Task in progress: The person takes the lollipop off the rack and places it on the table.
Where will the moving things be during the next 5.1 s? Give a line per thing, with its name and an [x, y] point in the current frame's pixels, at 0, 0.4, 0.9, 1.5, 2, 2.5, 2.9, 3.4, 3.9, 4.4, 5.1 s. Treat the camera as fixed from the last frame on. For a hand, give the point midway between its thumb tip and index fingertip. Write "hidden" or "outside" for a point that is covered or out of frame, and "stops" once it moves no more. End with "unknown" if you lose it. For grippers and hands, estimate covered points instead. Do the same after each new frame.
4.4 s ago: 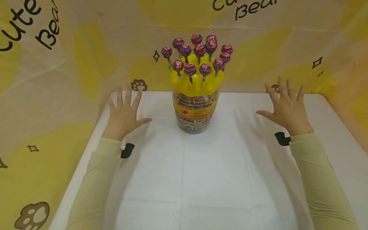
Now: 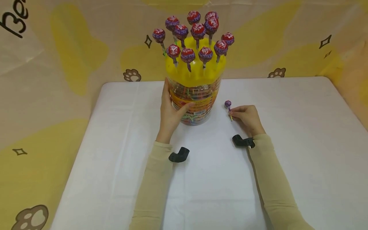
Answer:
right hand: [229, 112] [229, 112] [229, 111] [231, 110] [231, 107] [232, 100] [236, 92] [232, 75] [226, 59] [223, 54] [223, 53]

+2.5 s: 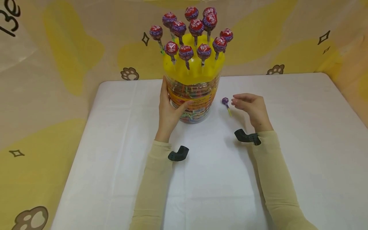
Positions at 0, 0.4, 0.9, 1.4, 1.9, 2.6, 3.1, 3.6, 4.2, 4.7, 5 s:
purple and red wrapped lollipop: [227, 37] [227, 37] [227, 37] [227, 37] [227, 37] [227, 37] [226, 36] [226, 34] [230, 34] [260, 68] [248, 87]
right hand: [231, 98] [235, 90] [231, 72] [225, 56] [222, 51] [221, 50] [221, 48] [221, 46] [224, 44] [249, 74] [242, 93]

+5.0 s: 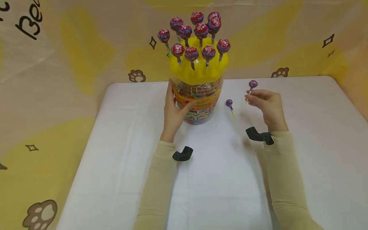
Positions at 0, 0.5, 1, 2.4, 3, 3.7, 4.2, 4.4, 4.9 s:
purple and red wrapped lollipop: [252, 88] [244, 102] [240, 103] [236, 106] stops
right hand: [246, 94] [240, 108] [238, 109] [238, 109] [241, 88] [236, 76] [227, 64] [222, 63] [216, 63]

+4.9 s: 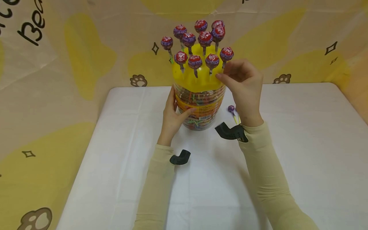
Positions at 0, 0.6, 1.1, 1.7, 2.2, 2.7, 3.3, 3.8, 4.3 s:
purple and red wrapped lollipop: [226, 57] [225, 56] [230, 52] [243, 55] [261, 73] [250, 92] [249, 106] [248, 108] [248, 109]
right hand: [219, 69] [221, 66] [224, 62] [230, 62] [247, 79] [245, 99] [245, 112] stops

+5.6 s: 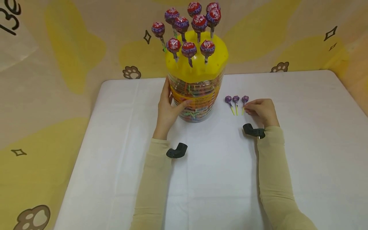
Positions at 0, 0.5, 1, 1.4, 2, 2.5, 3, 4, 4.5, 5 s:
purple and red wrapped lollipop: [213, 7] [213, 7] [213, 7] [213, 7] [213, 7] [213, 7] [213, 9] [221, 4] [242, 18] [251, 41]
right hand: [244, 105] [246, 105] [250, 103] [249, 87] [237, 49] [223, 31] [212, 30] [215, 18] [228, 32] [237, 53]

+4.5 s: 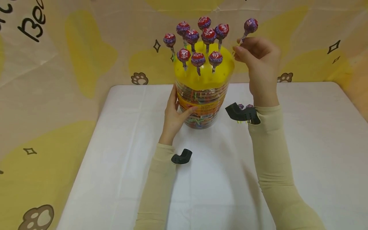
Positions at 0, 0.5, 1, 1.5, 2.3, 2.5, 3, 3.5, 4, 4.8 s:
purple and red wrapped lollipop: [248, 31] [256, 52] [262, 71] [262, 89] [257, 110] [257, 110] [256, 111] [255, 110] stops
right hand: [235, 44] [243, 63] [251, 80] [255, 97] [253, 115] [253, 116] [253, 116] [251, 115] [250, 114] [253, 113]

